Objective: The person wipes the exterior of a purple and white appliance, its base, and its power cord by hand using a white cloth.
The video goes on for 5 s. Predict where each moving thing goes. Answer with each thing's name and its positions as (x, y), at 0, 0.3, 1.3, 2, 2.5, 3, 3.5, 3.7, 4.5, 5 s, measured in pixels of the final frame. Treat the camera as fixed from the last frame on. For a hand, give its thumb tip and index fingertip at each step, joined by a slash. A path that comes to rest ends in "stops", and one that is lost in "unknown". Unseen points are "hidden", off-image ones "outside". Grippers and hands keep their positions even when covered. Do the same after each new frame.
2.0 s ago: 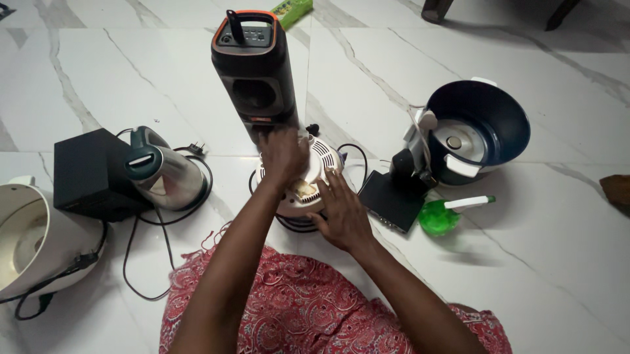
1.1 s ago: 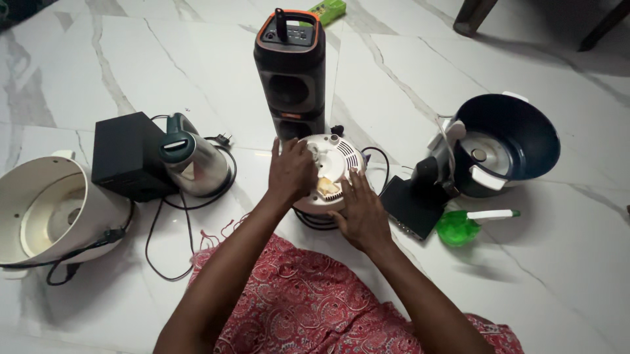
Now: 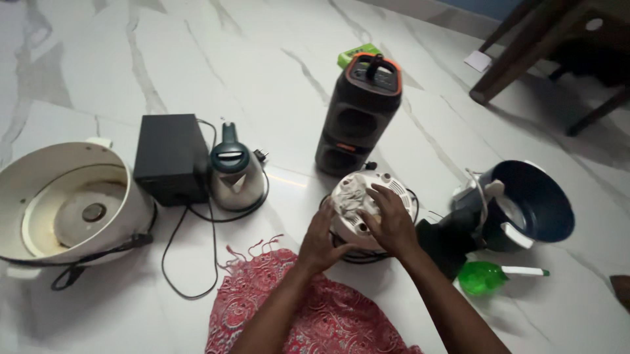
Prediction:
purple and white mixer base: (371, 212) (367, 207) (362, 209) (371, 209) (385, 215) (373, 207) (371, 210) stops
white cloth: (353, 200) (341, 197) (345, 181) (358, 207) (395, 220) (413, 206) (394, 201) (400, 200) (425, 206) (399, 222)
left hand: (354, 247)/(331, 202) (357, 243)/(328, 199) (366, 243)/(326, 197) (367, 247)/(331, 201) (378, 237)/(361, 196) (394, 235)/(368, 177) (384, 235)/(367, 176) (386, 233)/(370, 176) (386, 251)/(367, 182) (380, 249)/(367, 179)
right hand: (361, 214)/(369, 192) (346, 212)/(342, 199) (355, 190)/(350, 182) (375, 228)/(368, 216) (420, 218)/(418, 213) (417, 217)/(415, 205) (396, 232)/(391, 218) (398, 229)/(395, 215) (448, 201)/(442, 205) (402, 225)/(405, 215)

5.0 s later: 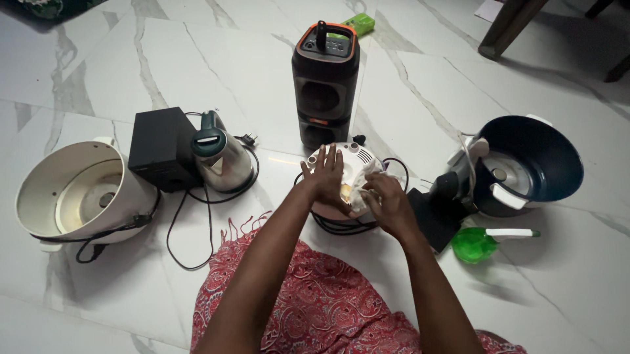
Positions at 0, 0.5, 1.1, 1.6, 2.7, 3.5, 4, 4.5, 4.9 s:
white cloth: (362, 190) (369, 183) (369, 182) (369, 181) (387, 175) (380, 175) (377, 174) (371, 158) (393, 161)
left hand: (349, 219)/(337, 150) (345, 188)/(351, 163) (339, 182)/(349, 160) (344, 186)/(349, 159) (351, 177)/(351, 153) stops
right hand: (364, 193)/(367, 182) (373, 189)/(372, 175) (372, 189)/(370, 174) (371, 189)/(369, 174) (397, 177)/(395, 167) (359, 196)/(360, 176) (353, 198)/(362, 173) (362, 183)/(365, 157) (395, 169)/(409, 152)

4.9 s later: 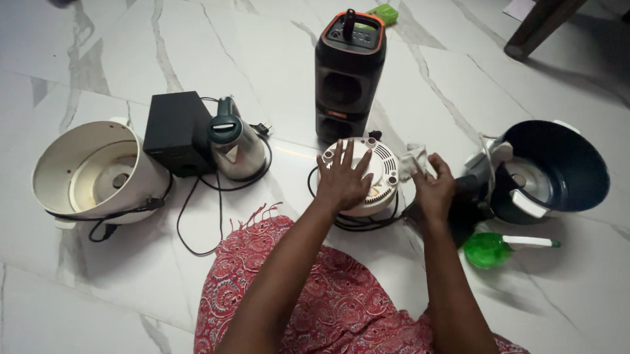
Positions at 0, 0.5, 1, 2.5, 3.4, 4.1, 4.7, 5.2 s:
purple and white mixer base: (359, 178) (361, 177) (361, 178) (359, 178) (356, 179) (382, 180) (379, 184) (346, 192)
white cloth: (413, 161) (387, 175) (397, 175) (367, 198) hidden hidden hidden hidden
left hand: (371, 177)/(369, 151) (372, 177)/(369, 151) (370, 177)/(370, 151) (373, 171)/(368, 150) (335, 168)/(321, 167) (340, 165)/(332, 167) (339, 162)/(347, 173) (327, 160)/(319, 176)
right hand: (415, 169)/(430, 154) (390, 180)/(397, 173) (404, 176)/(405, 171) (367, 214)/(362, 207) (398, 175)/(399, 171) (412, 181)/(411, 173) (417, 186)/(418, 169) (385, 191)/(374, 193)

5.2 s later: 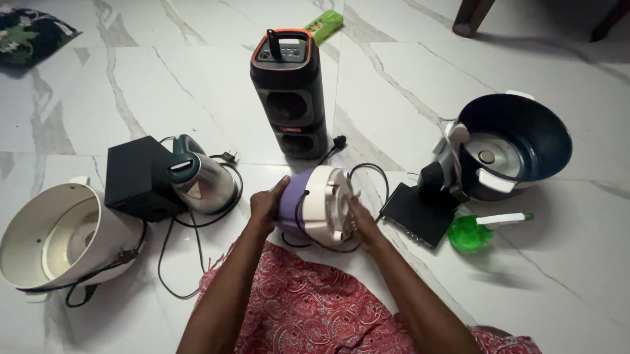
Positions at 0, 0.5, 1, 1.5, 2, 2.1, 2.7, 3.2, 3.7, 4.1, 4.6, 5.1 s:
purple and white mixer base: (315, 206) (309, 203) (312, 199) (303, 202) (304, 205) (307, 203) (330, 191) (340, 186) (339, 186) (345, 188) (351, 185) (356, 184)
white cloth: hidden hidden hidden hidden hidden hidden (360, 238) (350, 243) (363, 233) (376, 164) (389, 162) (395, 166)
flat black set-top box: (418, 214) (418, 214) (418, 214) (418, 214) (418, 214) (418, 214) (418, 232) stops
left hand: (287, 180)/(285, 196) (287, 173)/(277, 186) (297, 167)/(280, 183) (280, 178)/(265, 193) (281, 178)/(263, 197) (286, 177)/(259, 197) (325, 156)/(285, 156) (343, 149)/(306, 141) (344, 147)/(314, 141) (363, 146)/(341, 141) (374, 149)/(362, 142) (353, 151)/(345, 140)
right hand: (353, 196)/(345, 199) (347, 196)/(329, 208) (351, 194)/(332, 198) (344, 197)/(330, 202) (345, 229)/(351, 230) (345, 236)/(350, 233) (355, 229)/(354, 232) (348, 251)/(347, 239) (359, 242)/(365, 243) (361, 196)/(373, 167) (365, 198)/(385, 166) (367, 199)/(392, 168)

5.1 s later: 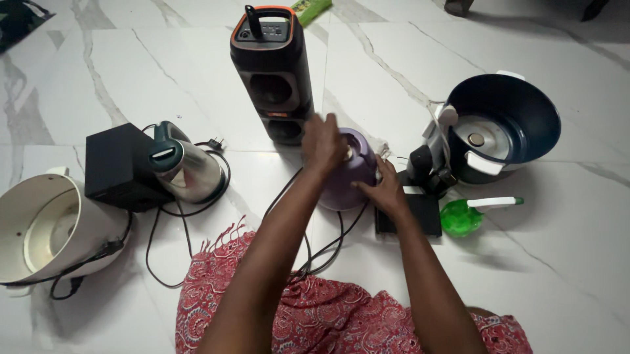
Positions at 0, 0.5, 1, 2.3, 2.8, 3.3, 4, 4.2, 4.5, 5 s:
purple and white mixer base: (344, 171) (321, 176) (323, 179) (314, 179) (317, 180) (316, 179) (319, 181) (318, 181) (318, 181) (326, 180)
white cloth: (383, 152) (361, 175) (355, 145) (326, 136) hidden hidden (331, 162) (330, 161) (329, 160) (379, 184)
left hand: (340, 137)/(331, 125) (312, 141)/(308, 133) (303, 142)/(307, 141) (304, 144)/(307, 148) (308, 143)/(310, 147) (310, 145)/(312, 147) (315, 142)/(317, 146) stops
right hand: (354, 186)/(380, 154) (355, 188)/(356, 172) (353, 161)/(355, 155) (331, 150)/(332, 145) (325, 154)/(327, 154) (328, 157)/(331, 155) (336, 156)/(334, 153) (335, 159)/(335, 157) (334, 164)/(334, 159) (392, 182)/(392, 175)

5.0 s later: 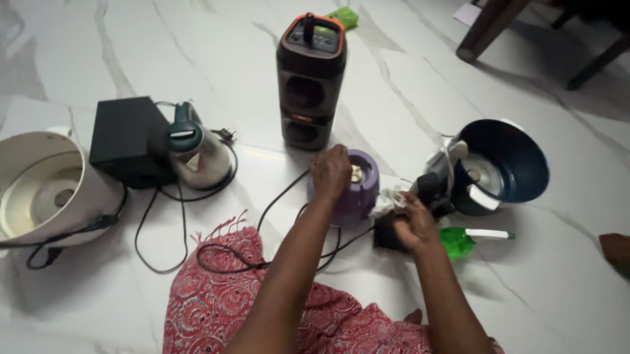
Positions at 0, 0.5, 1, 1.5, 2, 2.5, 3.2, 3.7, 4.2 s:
white cloth: (390, 201) (383, 191) (373, 173) (383, 185) (384, 187) (388, 184) (359, 174) (367, 176) (365, 174)
left hand: (345, 150)/(344, 154) (343, 150)/(342, 152) (344, 150)/(343, 152) (359, 157)/(344, 149) (366, 175)/(343, 151) (387, 175)/(382, 154) (367, 154)/(362, 152) (361, 172)/(363, 167) (360, 165)/(357, 167)
right hand: (403, 201)/(403, 194) (382, 195)/(384, 182) (371, 191)/(378, 170) (379, 191)/(380, 180) (379, 197)/(386, 183) (395, 194)/(401, 176) (383, 192)/(385, 182) stops

